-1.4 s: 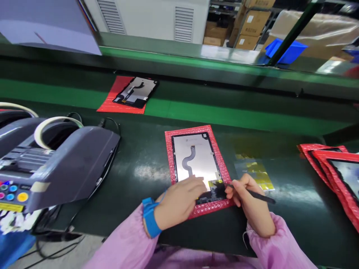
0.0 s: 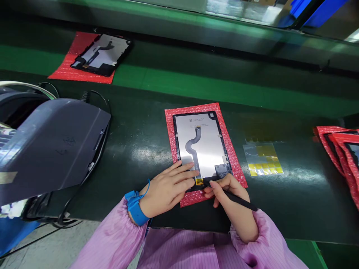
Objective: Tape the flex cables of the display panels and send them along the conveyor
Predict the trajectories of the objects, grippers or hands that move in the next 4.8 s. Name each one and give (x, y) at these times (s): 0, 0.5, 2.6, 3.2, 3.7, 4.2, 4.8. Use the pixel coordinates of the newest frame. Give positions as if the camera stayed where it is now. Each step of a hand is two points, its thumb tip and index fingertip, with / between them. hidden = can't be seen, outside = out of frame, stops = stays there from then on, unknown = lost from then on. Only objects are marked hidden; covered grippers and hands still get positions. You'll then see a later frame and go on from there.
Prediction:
black tweezers: (233, 197) (232, 197) hidden (246, 220) (270, 188) (300, 148) (210, 142)
small white tape strip: hidden hidden (183, 230) (215, 232) (222, 192) (230, 153) (184, 153)
left hand: (187, 187)/(195, 186) (188, 189)/(199, 185) (180, 260)/(177, 225) (215, 265)/(206, 246) unknown

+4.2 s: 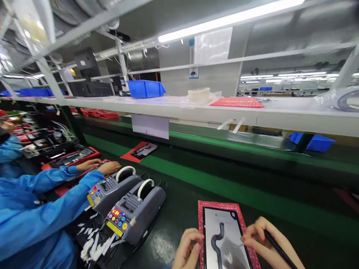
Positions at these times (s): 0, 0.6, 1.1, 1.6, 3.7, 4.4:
black tweezers: (278, 248) (236, 236) (230, 235) (224, 230) hidden hidden
small white tape strip: (241, 240) (217, 239) (214, 237) (214, 232) hidden hidden
left hand: (196, 241)/(202, 240) (200, 245)/(211, 243) (208, 260)/(220, 253) (206, 263)/(214, 254) (256, 255)/(260, 252) outside
right hand: (246, 235)/(260, 243) (219, 238)/(231, 239) (215, 234)/(224, 235) (213, 240)/(217, 233) outside outside

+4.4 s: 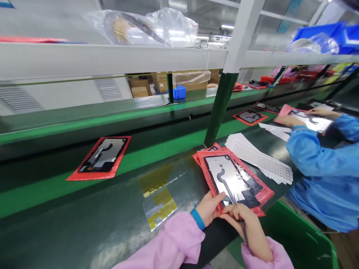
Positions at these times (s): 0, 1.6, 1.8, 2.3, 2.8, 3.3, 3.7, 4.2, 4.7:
black tweezers: (241, 223) hidden hidden (128, 243) outside (61, 254) (70, 253) (76, 239) (131, 216)
display panel on red bubble wrap: (229, 182) outside outside (87, 256) stops
small white tape strip: hidden hidden hidden hidden outside outside outside (57, 262) hidden
left hand: (229, 192)/(228, 193) outside outside unknown

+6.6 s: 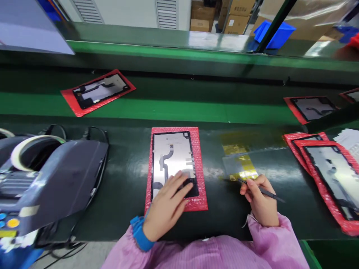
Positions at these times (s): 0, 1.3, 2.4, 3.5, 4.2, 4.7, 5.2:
black tweezers: (263, 191) (197, 209) (197, 210) (204, 163) (205, 96) (238, 109) (251, 122)
display panel on red bubble wrap: (173, 164) (173, 164) (173, 164) (163, 161) (182, 80) (177, 64) (177, 64)
display panel on red bubble wrap: (314, 108) (314, 108) (314, 108) (314, 108) (314, 108) (262, 106) (209, 105)
small yellow tape piece: (233, 178) (175, 198) (175, 198) (173, 189) (177, 105) (171, 102) hidden
left hand: (183, 199)/(194, 185) (163, 213)/(168, 199) (164, 213)/(170, 201) (166, 199)/(179, 186) (171, 183)/(175, 167) (171, 179)/(178, 167) (205, 149)/(231, 138)
right hand: (246, 179)/(252, 189) (182, 201)/(186, 208) (182, 202)/(186, 208) (190, 161)/(202, 159) (201, 95)/(204, 94) (241, 107)/(244, 102) unknown

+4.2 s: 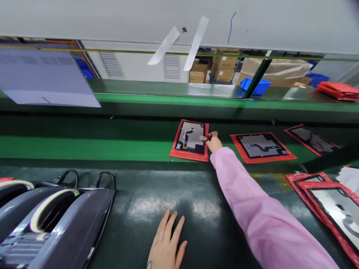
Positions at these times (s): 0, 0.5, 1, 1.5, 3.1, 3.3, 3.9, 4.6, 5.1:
black tweezers: (209, 137) (240, 149) (255, 166) (283, 200) (277, 217) (285, 223) (283, 229) (292, 235) (294, 235)
display panel on red bubble wrap: (262, 145) (265, 144) (222, 156) (193, 193) (200, 207) stops
clear sheet of yellow tape pieces: (254, 224) (254, 224) (254, 224) (254, 224) (254, 224) (254, 224) (254, 224) (270, 240) (265, 234)
left hand: (180, 238)/(185, 217) (181, 232)/(188, 216) (215, 199)/(239, 196) (192, 208)/(185, 193) unknown
right hand: (205, 137)/(207, 136) (243, 148)/(245, 143) unknown

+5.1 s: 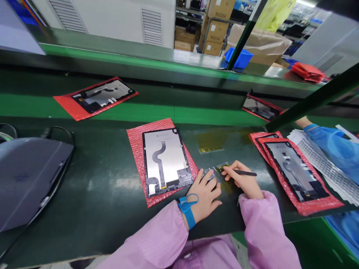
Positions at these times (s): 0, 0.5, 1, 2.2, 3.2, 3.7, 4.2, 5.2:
black tweezers: (241, 173) (248, 176) (194, 191) (188, 192) (202, 201) (194, 201) (187, 202) (171, 228)
small yellow tape piece: hidden (224, 169) (163, 190) (163, 188) (163, 195) stops
small white tape strip: hidden hidden hidden hidden hidden outside outside (133, 224)
left hand: (223, 204)/(221, 187) (224, 202)/(223, 184) (153, 213)/(162, 209) (150, 207)/(161, 198) (66, 240)/(80, 231) outside outside (126, 230)/(134, 235)
right hand: (223, 167)/(228, 172) (229, 169)/(236, 177) (177, 184)/(183, 193) (169, 186)/(176, 193) (190, 186)/(188, 187) unknown

